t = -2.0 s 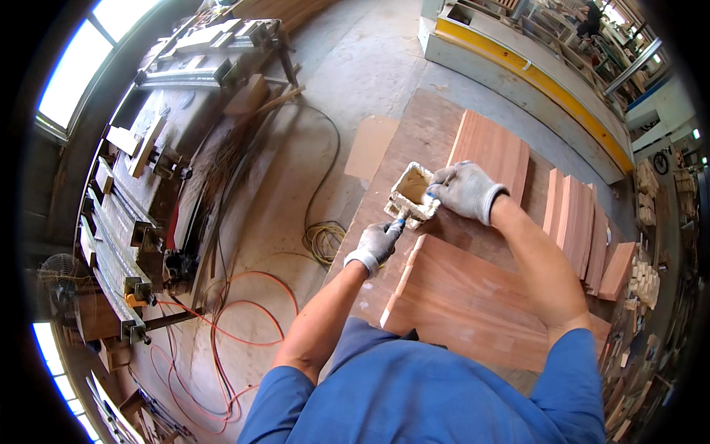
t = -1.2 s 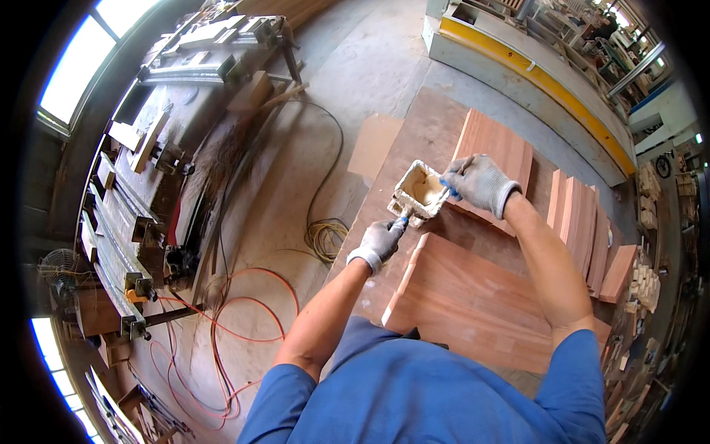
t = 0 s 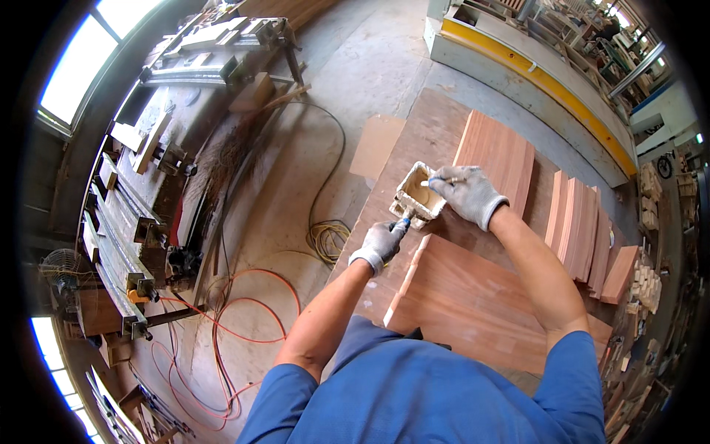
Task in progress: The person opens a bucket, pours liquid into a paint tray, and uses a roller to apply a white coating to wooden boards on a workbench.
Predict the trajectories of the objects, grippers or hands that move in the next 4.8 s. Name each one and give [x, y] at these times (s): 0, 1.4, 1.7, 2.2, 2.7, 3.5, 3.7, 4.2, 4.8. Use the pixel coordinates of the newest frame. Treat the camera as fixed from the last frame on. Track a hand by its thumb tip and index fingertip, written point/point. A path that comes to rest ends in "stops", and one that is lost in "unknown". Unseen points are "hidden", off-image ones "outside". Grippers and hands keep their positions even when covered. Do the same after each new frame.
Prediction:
glue roller with square hopper and handle: [419, 194] [423, 195] [425, 195] [425, 195] [421, 194] [420, 197] [419, 201] [421, 206] [459, 197]
glue-coated stirring stick: [446, 180] [487, 183] [469, 229] [487, 230] [466, 193] [459, 193] [460, 202] [461, 187] [518, 179]
left hand: [408, 221]/[402, 237] [411, 223]/[410, 235] [412, 224]/[409, 238] [410, 224]/[408, 239] [407, 223]/[405, 241] [419, 258]/[415, 250] [384, 244]/[380, 232] [405, 233]/[398, 208] [407, 231]/[398, 201]
right hand: [434, 182]/[435, 183] [486, 179]/[485, 187] [473, 238]/[469, 229] [494, 241]/[485, 232] [474, 195]/[470, 192] [410, 232]/[415, 235] [404, 234]/[407, 237] [421, 244]/[427, 237] [454, 239]/[458, 232]

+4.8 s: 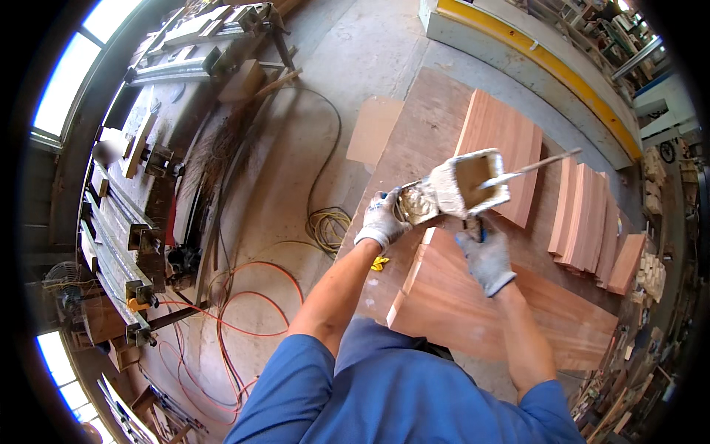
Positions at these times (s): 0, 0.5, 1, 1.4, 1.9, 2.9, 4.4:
glue roller with square hopper and handle: [466, 186] [540, 236] [550, 226] [539, 216] [533, 220] [542, 168] [557, 120]
glue-coated stirring stick: [530, 168] [593, 243] [599, 235] [593, 229] [586, 233] [578, 180] [587, 112]
left hand: [411, 222]/[400, 190] [410, 220]/[396, 189] [430, 225]/[426, 199] [519, 247]/[524, 252] [517, 256]/[516, 258] [458, 217]/[471, 188] [470, 185]/[456, 150]
right hand: [461, 233]/[465, 224] [520, 280]/[527, 279] [530, 266]/[533, 269] [518, 266]/[524, 261] [513, 266]/[518, 261] [529, 193]/[526, 205] [548, 139]/[543, 151]

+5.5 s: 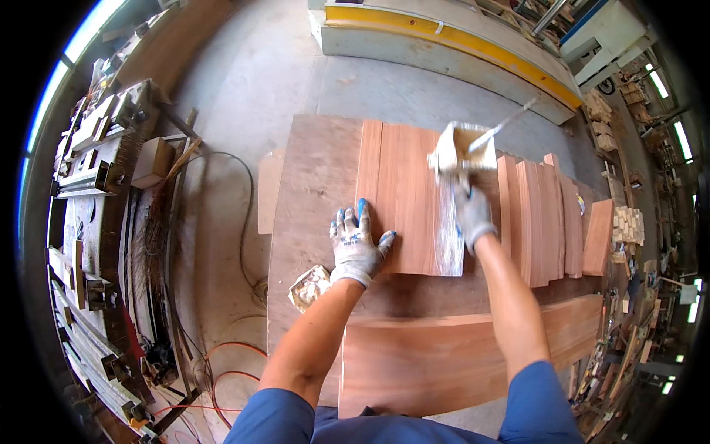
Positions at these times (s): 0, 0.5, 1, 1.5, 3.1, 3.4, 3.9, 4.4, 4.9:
glue roller with square hopper and handle: [464, 151] [454, 241] [451, 126] [443, 266] [418, 132] [428, 210] [453, 261] [357, 276] [336, 280]
glue-coated stirring stick: [503, 125] [500, 212] [488, 99] [486, 236] [453, 102] [469, 178] [500, 216] [389, 221] [354, 229]
small glue-crusted drip tray: [311, 289] [311, 289] [311, 289] [311, 289] [311, 289] [311, 289] [311, 289] [309, 302] [304, 309]
left hand: [390, 234]/[359, 201] [389, 231]/[362, 200] [383, 230]/[374, 203] [368, 219]/[371, 200] [365, 238]/[361, 209] [366, 236]/[361, 208] [338, 244]/[329, 219] [336, 311]/[297, 274] [332, 305]/[306, 278]
right hand: [455, 186]/[457, 200] [442, 276]/[444, 292] [439, 155]/[442, 171] [431, 297]/[432, 310] [413, 169]/[415, 182] [417, 251]/[422, 264] [440, 310]/[449, 317] [368, 326]/[379, 313] [348, 322]/[366, 313]

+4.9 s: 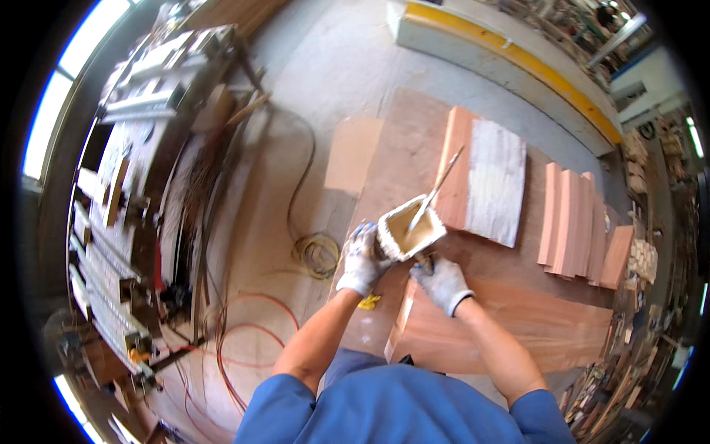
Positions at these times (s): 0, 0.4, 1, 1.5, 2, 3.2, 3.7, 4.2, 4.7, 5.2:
glue roller with square hopper and handle: [410, 230] [401, 229] [391, 232] [398, 232] [399, 229] [520, 212] [529, 221] [522, 214] [536, 216] [539, 241]
glue-coated stirring stick: [436, 189] [424, 188] [411, 188] [417, 191] [416, 190] [565, 197] [576, 212] [574, 204] [586, 207] [579, 229]
small glue-crusted drip tray: [384, 245] [388, 244] hidden hidden hidden [410, 241] stops
reddish wooden strip with pale edge: [450, 162] [450, 162] [455, 145] [454, 152] [454, 152] [454, 152] [454, 152] [454, 152] [454, 152] [459, 165]
reddish wooden strip with glue-smeared edge: [464, 168] [464, 168] [459, 154] [462, 156] [460, 154] [463, 161] [463, 161] [463, 161] [463, 161] [463, 167]
left hand: [395, 257]/[379, 226] [390, 254]/[374, 226] [388, 256]/[369, 231] [389, 257]/[373, 233] [392, 255]/[375, 230] [471, 254]/[470, 245] [479, 248]/[486, 247] [507, 250]/[510, 257] [477, 249]/[474, 235] [435, 192]/[431, 172]
right hand: [414, 269]/[428, 266] [428, 254]/[439, 256] [419, 198]/[416, 189] [413, 209]/[422, 191] [418, 189]/[440, 177] [499, 259]/[502, 254] [505, 266]/[513, 250] [499, 262]/[504, 250] [516, 265]/[520, 254] [520, 283]/[526, 272]

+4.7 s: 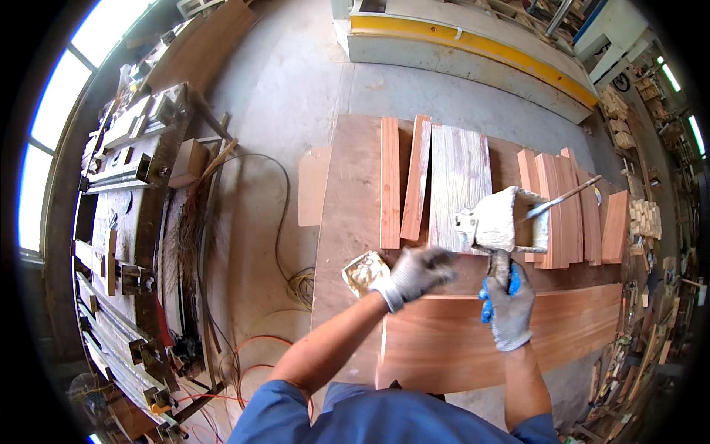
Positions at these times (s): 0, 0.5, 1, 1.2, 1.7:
glue roller with square hopper and handle: [505, 222] [518, 243] [467, 237] [451, 196] [458, 131]
glue-coated stirring stick: [561, 199] [561, 220] [499, 202] [483, 164] [489, 100]
reddish wooden strip with pale edge: [389, 182] [409, 186] [409, 184] [406, 182] [403, 185]
left hand: [449, 267]/[445, 253] [402, 212]/[395, 192] [399, 230]/[395, 208] [400, 232]/[396, 210] [408, 230]/[402, 209]
right hand: [489, 280]/[493, 266] [503, 293]/[509, 279] [459, 279]/[465, 282] [441, 231]/[446, 243] [452, 162]/[452, 170]

